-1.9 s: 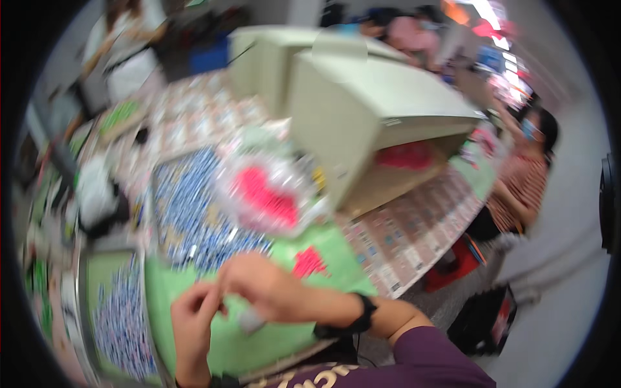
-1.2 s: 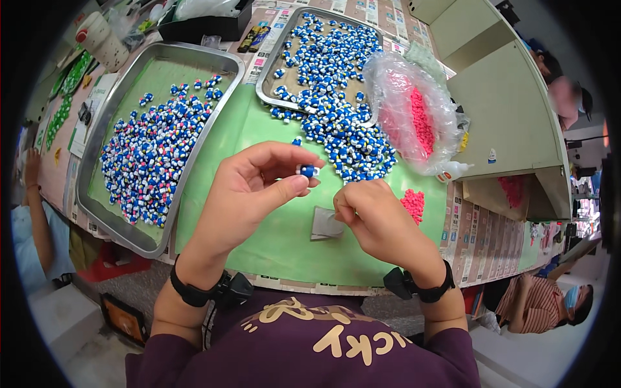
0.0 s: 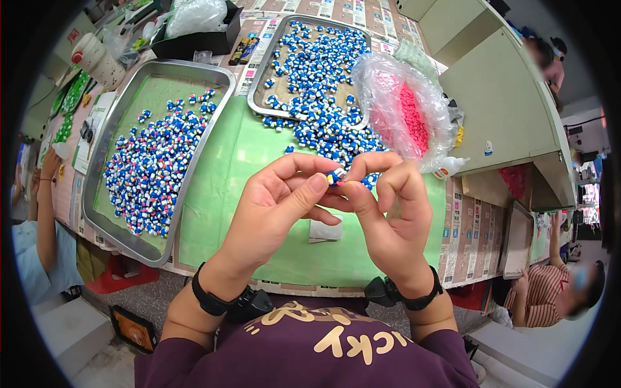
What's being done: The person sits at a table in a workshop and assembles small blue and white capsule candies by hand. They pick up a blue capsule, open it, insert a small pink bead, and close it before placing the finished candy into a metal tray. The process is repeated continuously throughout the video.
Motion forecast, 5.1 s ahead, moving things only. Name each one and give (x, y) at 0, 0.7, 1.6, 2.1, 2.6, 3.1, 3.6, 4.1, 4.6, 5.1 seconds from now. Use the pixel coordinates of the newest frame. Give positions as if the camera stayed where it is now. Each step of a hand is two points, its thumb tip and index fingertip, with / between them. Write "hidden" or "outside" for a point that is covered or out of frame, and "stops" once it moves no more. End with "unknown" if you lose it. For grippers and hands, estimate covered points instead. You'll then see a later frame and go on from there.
blue and white capsule: (336, 177) (341, 208) hidden hidden hidden hidden hidden hidden hidden hidden
blue and white capsule: (289, 149) (289, 149) (289, 149) (279, 151) hidden hidden hidden (270, 184) (269, 186) (331, 188)
left hand: (321, 173)/(334, 164) (335, 218)/(342, 196) (275, 161)/(270, 144) (283, 155)/(284, 148) (346, 203)/(354, 199) (346, 201)/(348, 196) (346, 202)/(350, 195) (275, 197)/(275, 170) (278, 200)/(284, 172) (323, 201)/(326, 172)
right hand: (347, 186)/(373, 200) (359, 225)/(388, 212) (397, 199)/(397, 200) (392, 207)/(386, 201) (371, 204)/(376, 211) (358, 205)/(377, 207) (362, 204)/(388, 210) (348, 219)/(352, 218) (354, 217)/(366, 216) (347, 200)/(382, 213)

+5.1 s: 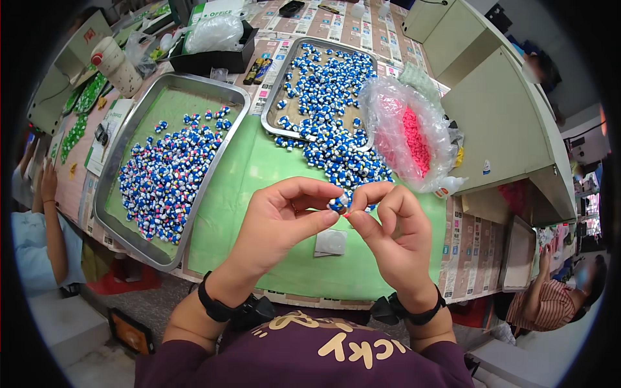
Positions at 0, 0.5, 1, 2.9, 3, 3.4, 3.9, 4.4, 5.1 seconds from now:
blue and white capsule: (338, 205) (346, 204) (245, 181) hidden hidden hidden hidden hidden hidden
left hand: (330, 216)/(334, 191) (343, 222)/(344, 201) (245, 189)/(237, 181) (142, 231)/(142, 211) (142, 232)/(141, 211) (142, 231)/(140, 212) (143, 227)/(142, 212) (140, 225)/(141, 212) (135, 222)/(139, 214)
right hand: (352, 216)/(382, 228) (352, 210)/(376, 224) (395, 199)/(421, 196) (394, 183)/(406, 183) (394, 183)/(406, 183) (392, 185)/(403, 185) (391, 185)/(402, 186) stops

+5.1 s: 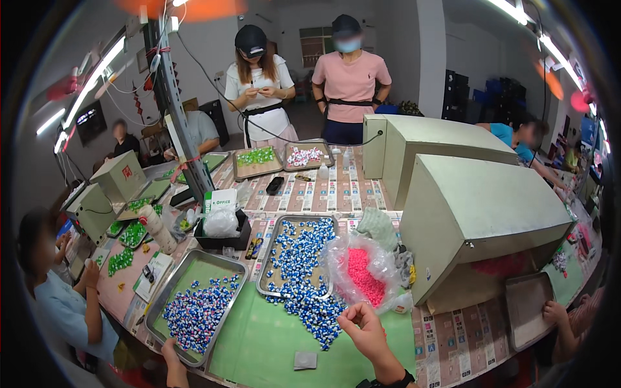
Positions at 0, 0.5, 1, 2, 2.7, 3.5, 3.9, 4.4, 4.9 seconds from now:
large metal tray of capsules: (197, 307) (197, 307) (197, 307) (199, 306) (166, 303) (204, 273) (185, 311) (203, 317) (212, 303)
left hand: (173, 338)/(176, 334) (170, 338)/(172, 333) (172, 338)/(175, 333) (179, 344)/(183, 336) (144, 349)/(145, 336) (162, 312)/(165, 301) (151, 350)/(155, 335) (181, 353)/(182, 339) (180, 331)/(189, 344)
right hand: (338, 318)/(347, 317) (332, 322)/(340, 321) (332, 320)/(340, 319) (347, 313)/(356, 311) (348, 312)/(358, 310) (356, 308)/(367, 307) (356, 309)/(367, 308) (357, 309)/(367, 308) (351, 310)/(362, 309)

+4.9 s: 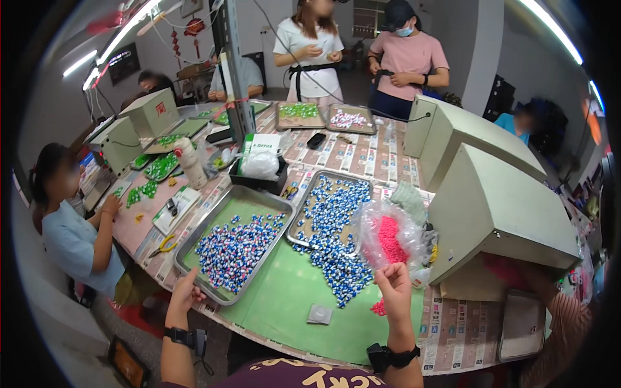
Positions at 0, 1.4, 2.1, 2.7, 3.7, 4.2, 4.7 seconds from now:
left hand: (196, 268)/(202, 282) (325, 291)/(328, 292) (338, 355)/(358, 330) (369, 339)/(384, 320) (317, 259)/(333, 264) (257, 194)/(270, 202) (317, 231)/(319, 230)
right hand: (378, 272)/(388, 273) (375, 226)/(385, 231) (361, 216)/(373, 219) (356, 301)/(369, 299) (266, 335)/(277, 326) (243, 324)/(259, 293) (250, 322)/(261, 301)

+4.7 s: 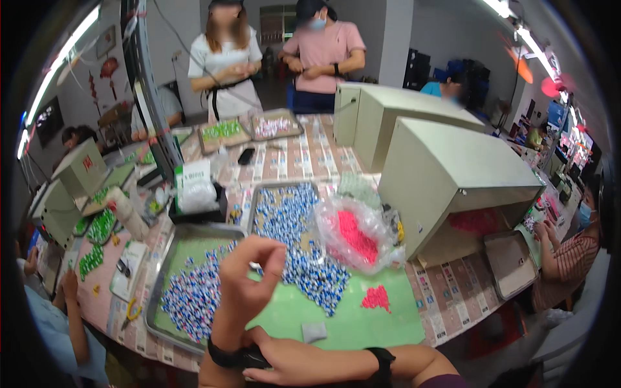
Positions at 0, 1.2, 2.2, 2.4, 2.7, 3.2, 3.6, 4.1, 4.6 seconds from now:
blue and white capsule: hidden (266, 272) (285, 306) (293, 310) (301, 323) (289, 322) (280, 320) (270, 319) (276, 318)
small pink bead: hidden hidden hidden (330, 314) (311, 320) (307, 321) (315, 324) hidden hidden
left hand: (280, 251)/(281, 249) (266, 279)/(261, 271) (288, 312)/(287, 295) (293, 315)/(292, 295) (303, 326)/(309, 317) (304, 324)/(306, 321) (309, 326)/(311, 321) (273, 325)/(272, 312) (276, 324)/(277, 312)
right hand: (250, 370)/(250, 343) (368, 278)/(372, 277) (362, 303)/(361, 300) (338, 314)/(336, 308) (320, 323)/(316, 318) (314, 322)/(317, 316) (318, 322)/(330, 313) (330, 319)/(326, 317) (323, 317)/(327, 314)

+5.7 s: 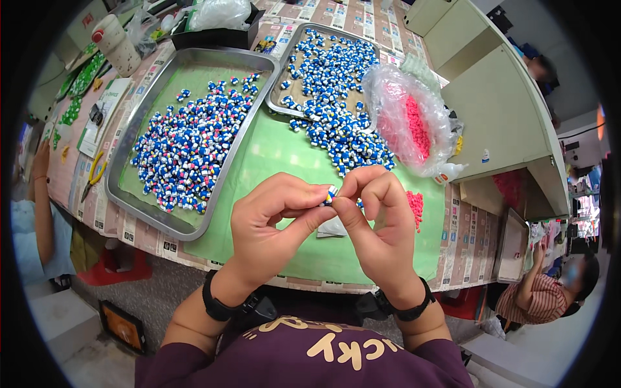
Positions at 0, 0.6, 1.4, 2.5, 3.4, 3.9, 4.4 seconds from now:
blue and white capsule: (330, 195) (162, 155) hidden hidden hidden hidden hidden
blue and white capsule: (296, 124) (296, 124) (296, 136) (351, 213) (305, 189) (345, 187) (337, 204)
small pink bead: hidden hidden hidden (360, 228) (355, 206) (352, 193) hidden
left hand: (325, 215)/(324, 197) (168, 161)/(158, 152) (291, 142)/(289, 132) (351, 231)/(356, 224) (303, 197)/(307, 183) (339, 200)/(335, 179) (322, 207)/(318, 201)
right hand: (335, 202)/(363, 211) (421, 204)/(425, 204) (399, 207)/(401, 206) (365, 232)/(386, 230) (360, 211)/(369, 208) (357, 195)/(390, 201) (363, 201)/(393, 193)

